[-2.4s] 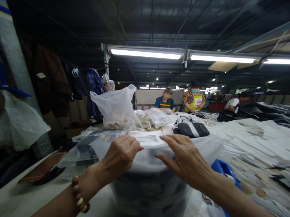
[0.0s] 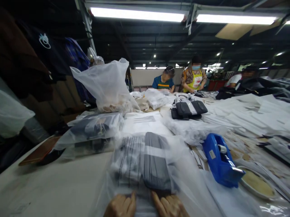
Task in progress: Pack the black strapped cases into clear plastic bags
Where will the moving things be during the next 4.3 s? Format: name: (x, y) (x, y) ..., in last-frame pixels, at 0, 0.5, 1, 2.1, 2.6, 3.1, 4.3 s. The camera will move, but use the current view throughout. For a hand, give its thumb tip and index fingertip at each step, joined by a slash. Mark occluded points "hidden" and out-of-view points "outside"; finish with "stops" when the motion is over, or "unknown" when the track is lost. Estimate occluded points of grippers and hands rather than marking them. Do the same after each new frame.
clear plastic bag with printed text: (144, 170) (146, 169) (150, 166) (145, 161) (147, 162) (145, 159) (147, 174)
black strapped case with white band: (152, 163) (155, 164) (157, 163) hidden (159, 160) (156, 157) (157, 166)
left hand: (131, 203)/(135, 196) (153, 192)/(156, 189) (157, 185)/(160, 186) unknown
right hand: (160, 199)/(153, 192) (159, 202)/(152, 196) (198, 168)/(198, 170) (166, 144)/(169, 142) (172, 142)/(174, 141) (154, 160)/(155, 149) outside/(150, 210)

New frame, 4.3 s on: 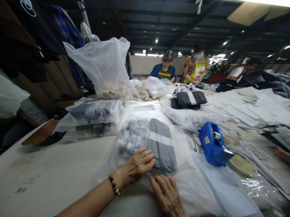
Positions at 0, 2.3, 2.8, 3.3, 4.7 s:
clear plastic bag with printed text: (147, 152) (151, 152) (148, 144) (147, 146) (150, 140)
black strapped case with white band: (157, 146) (159, 143) (159, 141) (159, 143) (159, 138)
left hand: (153, 167)/(155, 162) (141, 172)/(144, 178) (146, 167)/(147, 171) (145, 168)/(146, 174) (150, 152)/(152, 154)
right hand: (159, 189)/(150, 179) (206, 186)/(205, 174) (165, 171)/(156, 165) (165, 169)/(158, 171) (159, 151)/(159, 160)

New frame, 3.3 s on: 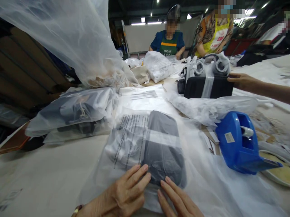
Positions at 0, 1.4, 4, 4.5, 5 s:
clear plastic bag with printed text: (144, 154) (149, 143) (141, 152) (140, 151) (139, 147)
black strapped case with white band: (161, 148) (162, 139) (158, 148) (156, 147) (154, 144)
left hand: (141, 192)/(142, 196) (148, 167)/(151, 168) (160, 186)/(160, 167) (164, 185)/(159, 166) (146, 184)/(149, 174)
right hand: (170, 195)/(159, 194) (162, 160)/(162, 172) (174, 189)/(182, 195) (156, 157)/(161, 150) (157, 177)/(150, 166)

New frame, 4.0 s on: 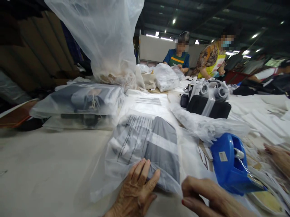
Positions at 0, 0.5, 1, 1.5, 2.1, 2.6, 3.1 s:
clear plastic bag with printed text: (143, 154) (140, 152) (141, 149) (139, 149) (137, 150) (139, 150) (140, 150)
black strapped case with white band: (159, 153) (157, 151) (156, 148) stops
left hand: (157, 191)/(159, 171) (159, 190)/(158, 170) (145, 186)/(149, 177) (82, 181)/(95, 180) (90, 156)/(92, 164) (90, 174)/(87, 163) (72, 163)/(81, 164)
right hand: (175, 193)/(181, 200) (156, 161)/(161, 155) (154, 181)/(149, 169) (153, 181)/(149, 169) (153, 183)/(148, 170) stops

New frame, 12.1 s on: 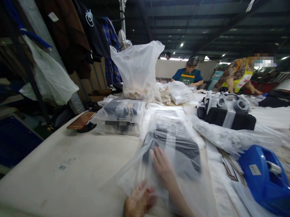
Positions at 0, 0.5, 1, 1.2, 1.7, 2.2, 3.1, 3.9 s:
clear plastic bag with printed text: (167, 162) (169, 161) (167, 157) (168, 157) (169, 158) (170, 154) (170, 158) (171, 152)
left hand: (144, 189)/(144, 186) (131, 171)/(127, 175) (127, 173)/(129, 174) (128, 175)/(133, 173) (137, 188)/(142, 191) (138, 194)/(142, 196) (135, 176)/(150, 176) (142, 167)/(142, 174)
right hand: (158, 164)/(151, 153) (143, 196)/(141, 181) (134, 193)/(131, 175) (139, 185)/(134, 170) (136, 189)/(129, 186) (144, 163)/(141, 150) (187, 202)/(170, 186) (205, 183)/(204, 195)

